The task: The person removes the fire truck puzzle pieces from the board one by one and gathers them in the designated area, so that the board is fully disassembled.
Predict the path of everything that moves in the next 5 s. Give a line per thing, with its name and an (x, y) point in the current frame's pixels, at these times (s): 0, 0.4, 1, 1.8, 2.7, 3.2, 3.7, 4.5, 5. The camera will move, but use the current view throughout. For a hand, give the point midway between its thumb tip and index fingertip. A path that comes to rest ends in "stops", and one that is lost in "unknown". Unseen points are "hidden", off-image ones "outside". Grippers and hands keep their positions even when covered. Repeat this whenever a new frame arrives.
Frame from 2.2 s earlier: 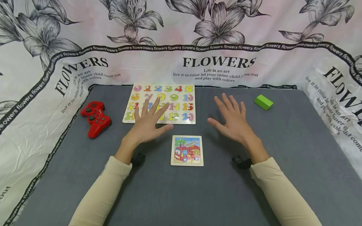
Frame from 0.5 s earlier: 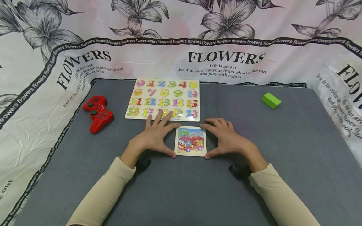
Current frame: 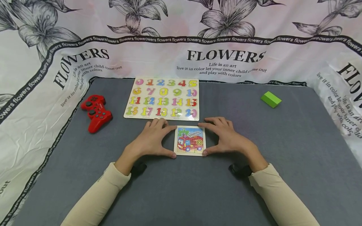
left hand: (179, 141) (179, 140) (181, 147) (181, 147) (181, 147) stops
right hand: (203, 138) (203, 139) (203, 139) (189, 134) (188, 134) (194, 134) (189, 135) (182, 134) (182, 135)

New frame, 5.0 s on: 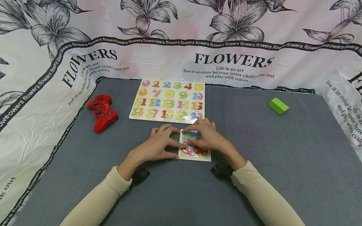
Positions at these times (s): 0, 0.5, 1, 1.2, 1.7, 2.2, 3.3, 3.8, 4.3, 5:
wooden fire truck puzzle board: (195, 146) (195, 146) (195, 146) (195, 146) (195, 145) (196, 147) (197, 153) stops
blue and green corner jigsaw piece: (187, 136) (187, 136) (187, 136) (187, 136) (187, 136) (191, 136) (197, 140) stops
blue edge jigsaw piece with green tab: (195, 136) (195, 136) (195, 136) (195, 136) (195, 136) (199, 139) (203, 143) stops
right hand: (187, 138) (190, 137) (189, 137) (188, 138) (191, 136) (205, 140) stops

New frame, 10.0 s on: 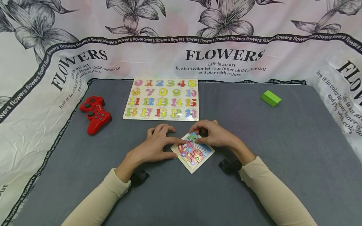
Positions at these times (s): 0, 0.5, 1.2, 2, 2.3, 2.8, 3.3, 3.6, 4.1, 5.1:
blue and green corner jigsaw piece: (193, 137) (192, 136) (207, 119) (215, 98) (215, 98) (214, 96) stops
right hand: (195, 138) (195, 135) (208, 115) (217, 94) (218, 97) (216, 96) (215, 95) (215, 95) (217, 100) (201, 143)

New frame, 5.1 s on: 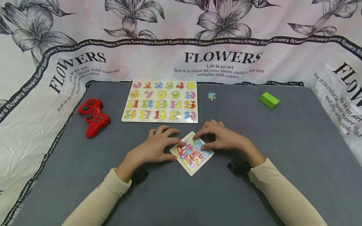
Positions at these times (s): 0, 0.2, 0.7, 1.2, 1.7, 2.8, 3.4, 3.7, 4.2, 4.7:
blue edge jigsaw piece with green tab: (198, 145) (198, 145) (198, 145) (189, 139) (191, 138) stops
right hand: (200, 145) (200, 146) (205, 145) (205, 134) (196, 137) stops

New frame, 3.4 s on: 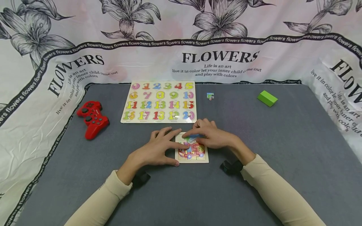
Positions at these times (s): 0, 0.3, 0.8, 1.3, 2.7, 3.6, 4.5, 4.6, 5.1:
blue edge jigsaw piece with green tab: (192, 139) (192, 139) (192, 139) (192, 139) (191, 139) (192, 133) (222, 98) stops
right hand: (193, 138) (194, 139) (194, 138) (194, 138) (192, 138) (196, 131) (226, 96) stops

